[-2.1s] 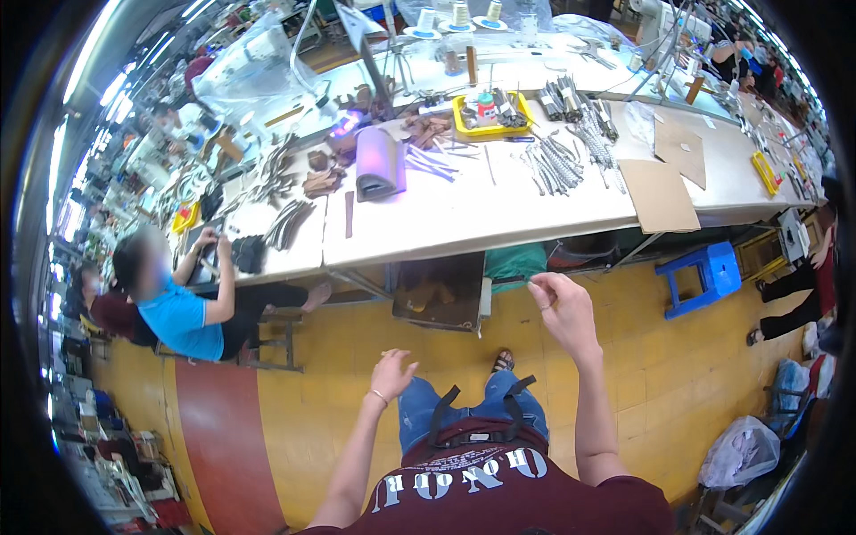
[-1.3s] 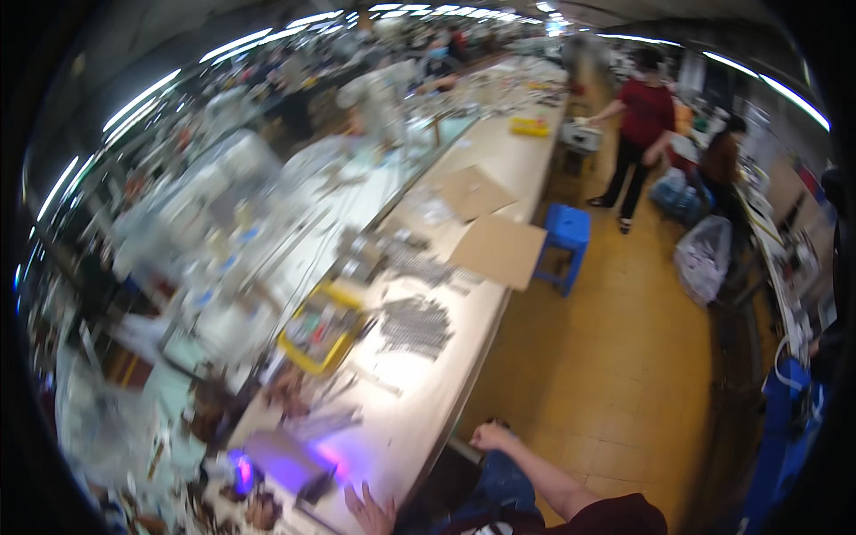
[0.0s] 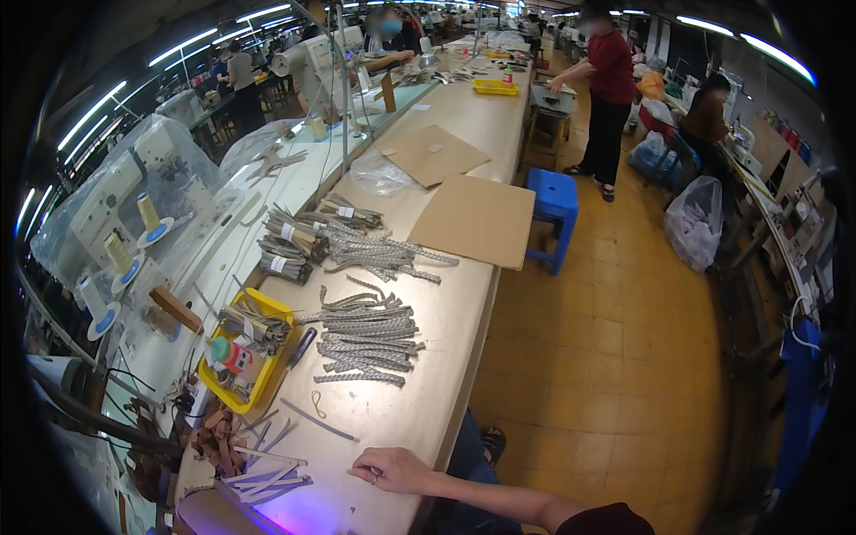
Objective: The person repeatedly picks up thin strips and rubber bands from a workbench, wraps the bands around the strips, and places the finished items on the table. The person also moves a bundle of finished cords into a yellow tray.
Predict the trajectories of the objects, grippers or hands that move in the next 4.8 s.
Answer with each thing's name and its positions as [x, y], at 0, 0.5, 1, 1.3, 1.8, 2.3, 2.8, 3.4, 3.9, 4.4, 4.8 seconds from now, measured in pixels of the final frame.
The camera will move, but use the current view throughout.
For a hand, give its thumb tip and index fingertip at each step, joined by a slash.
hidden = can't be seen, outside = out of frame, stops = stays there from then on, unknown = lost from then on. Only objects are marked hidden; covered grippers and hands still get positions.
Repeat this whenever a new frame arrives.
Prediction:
thin gray strip with tan backing: [318, 420] [318, 420] [318, 420] [318, 420] [318, 420] [318, 420] [325, 414] [427, 444] [480, 420] [457, 430] [461, 425]
left hand: outside outside outside outside outside outside [371, 528]/[360, 516] [380, 427]/[379, 412] [457, 442]/[460, 432] [431, 446]/[434, 434] [440, 452]/[442, 438]
right hand: [355, 473]/[360, 471] [350, 474]/[354, 471] [347, 476]/[351, 473] [347, 474]/[351, 471] [353, 467]/[358, 464] [365, 452]/[369, 444] [365, 427]/[370, 424] [466, 456]/[462, 454] [496, 473]/[498, 461] [480, 466]/[478, 457] [476, 463]/[476, 454]

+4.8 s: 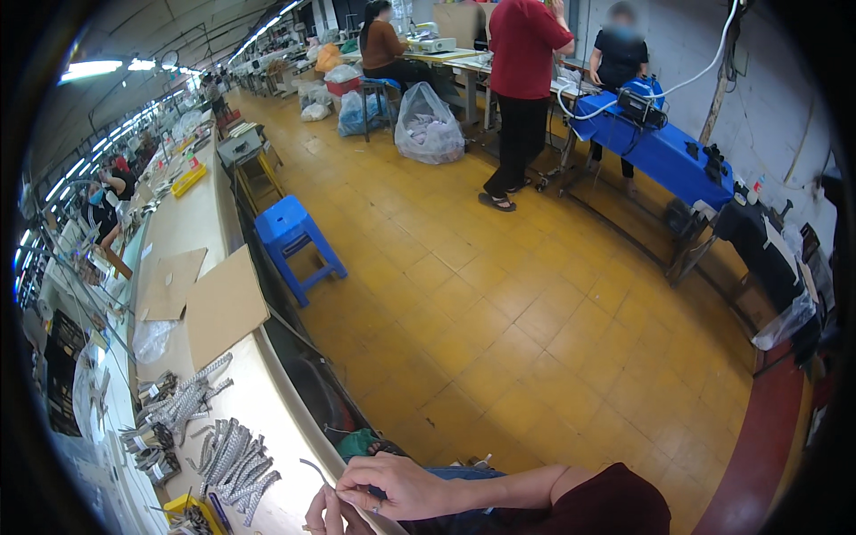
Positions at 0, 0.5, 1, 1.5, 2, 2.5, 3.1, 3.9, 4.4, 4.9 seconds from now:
thin gray strip with tan backing: [322, 476] [316, 525] outside outside hidden outside [338, 497] [357, 477] [369, 464] [369, 464]
left hand: [344, 503]/[330, 493] [350, 506]/[338, 492] outside outside unknown
right hand: [347, 496]/[344, 489] [350, 495]/[345, 487] outside outside outside outside [350, 485]/[362, 484] [277, 494]/[273, 483] outside outside

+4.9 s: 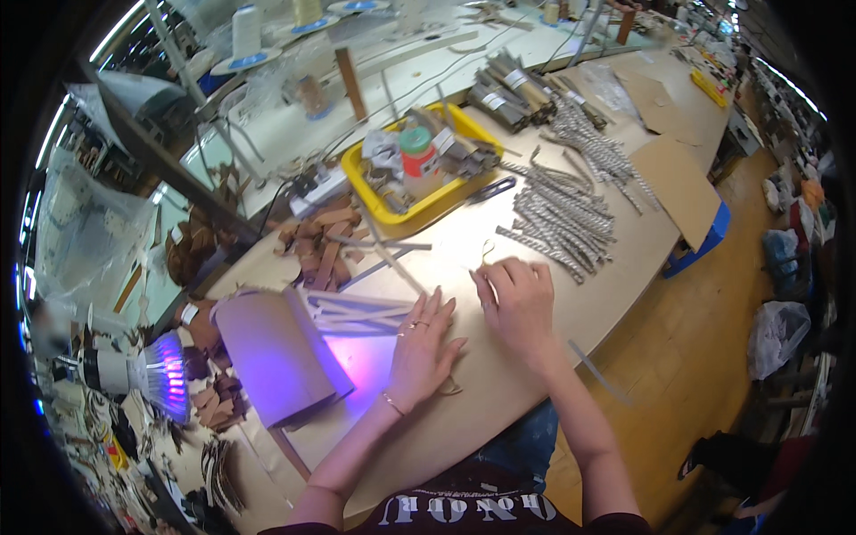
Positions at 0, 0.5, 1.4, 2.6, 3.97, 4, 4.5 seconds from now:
thin gray strip with tan backing: [473, 274] [543, 330] [629, 353] hidden [545, 355] [545, 357] [547, 403]
left hand: [455, 337]/[449, 299] [514, 305]/[512, 276] [559, 358]/[578, 339] [537, 326]/[546, 303] [497, 327]/[511, 331] [502, 342]/[517, 349] [488, 344]/[506, 348]
right hand: [478, 279]/[485, 279] [564, 360]/[570, 350] [600, 389]/[602, 376] [565, 366]/[566, 355] [542, 396]/[567, 355] [539, 397]/[562, 357] [558, 425]/[564, 412]

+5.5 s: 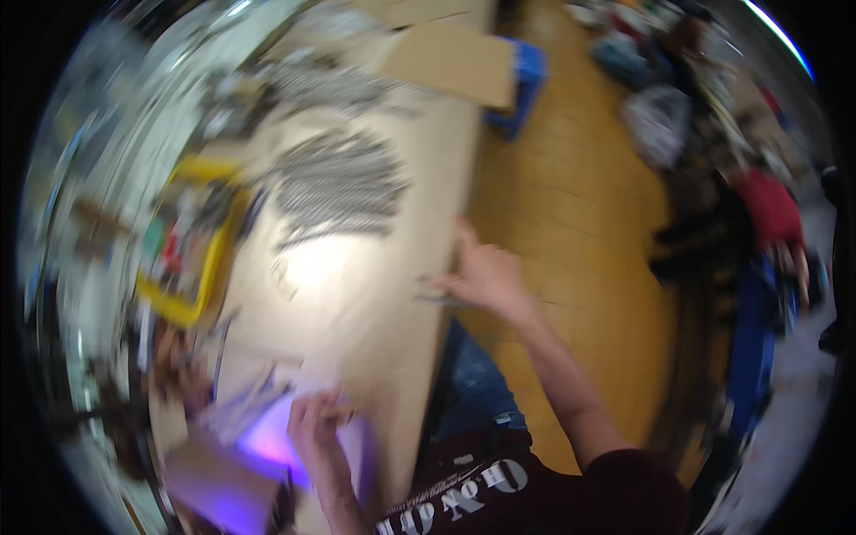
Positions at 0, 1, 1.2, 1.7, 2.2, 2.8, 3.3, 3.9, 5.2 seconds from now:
thin gray strip with tan backing: [435, 281] [469, 295] stops
thin gray strip with tan backing: hidden hidden hidden [234, 356] [255, 390] [298, 413] [294, 405] [294, 405] [275, 424]
thin tan strip: [251, 352] [251, 352] [251, 352] [239, 341] [256, 356] [282, 340] stops
left hand: [311, 405]/[332, 408] [320, 434]/[308, 421] [322, 446]/[306, 436] [321, 446]/[306, 437] [255, 410]/[240, 393] [321, 423]/[298, 420] [337, 429]/[315, 418] [334, 431]/[314, 420] outside
right hand: [432, 284]/[463, 219] [317, 317]/[308, 278] [283, 337]/[274, 314] [251, 349]/[261, 338] [277, 379]/[284, 380] [329, 384]/[318, 367] [342, 424]/[335, 417] [342, 430]/[331, 419] [339, 450]/[347, 428]

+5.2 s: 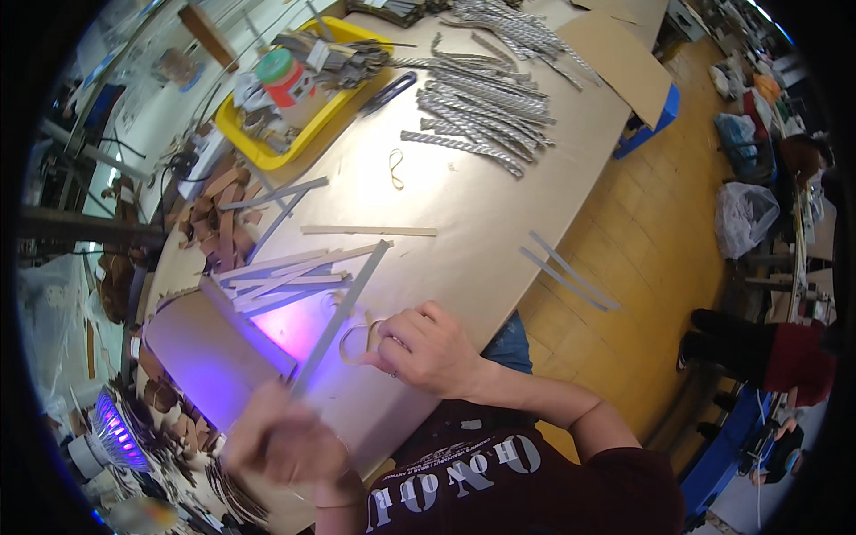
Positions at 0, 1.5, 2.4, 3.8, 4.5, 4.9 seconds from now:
thin gray strip with tan backing: [342, 314] [570, 241] stops
thin gray strip with tan backing: [334, 255] [300, 274] [265, 290] [243, 284] [260, 283] [289, 305]
left hand: [243, 470]/[237, 451] [361, 388]/[353, 365] [382, 348]/[323, 284] [395, 360]/[342, 307] [379, 367]/[352, 315] [364, 341]/[353, 318]
right hand: [367, 368]/[389, 349] [362, 257]/[365, 241] [419, 305]/[415, 280] [369, 329]/[366, 319] [374, 332]/[368, 324] [372, 337]/[369, 326]

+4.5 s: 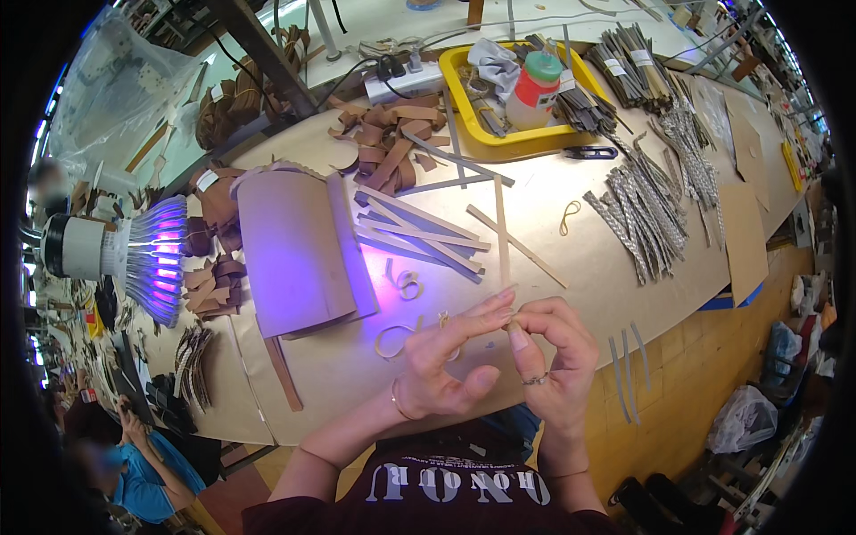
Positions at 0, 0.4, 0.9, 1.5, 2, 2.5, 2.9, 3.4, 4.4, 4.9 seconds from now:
thin gray strip with tan backing: [503, 241] [506, 275] [505, 293] [505, 285] [441, 273] [536, 353] [517, 380] [651, 327] [657, 351] [657, 351]
thin gray strip with tan backing: [459, 159] [459, 159] [459, 159] [459, 159] [459, 159] [459, 159] [459, 159] [459, 159] [459, 160] [472, 296]
left hand: [503, 365]/[504, 310] [490, 336]/[497, 312] [485, 334]/[496, 316] [481, 336]/[497, 326] [406, 276]/[427, 270] [482, 320]/[497, 329] [426, 296]/[442, 292] [436, 335]/[437, 340] [427, 331]/[431, 313] [443, 290]/[448, 257]
right hand: [509, 335]/[510, 325] [502, 337]/[509, 327] [502, 337]/[510, 326] [495, 352]/[503, 338] [561, 430]/[570, 415] [512, 391]/[519, 339] [562, 416]/[563, 402] [648, 329]/[657, 322] [498, 187]/[509, 178] [533, 334]/[531, 337]

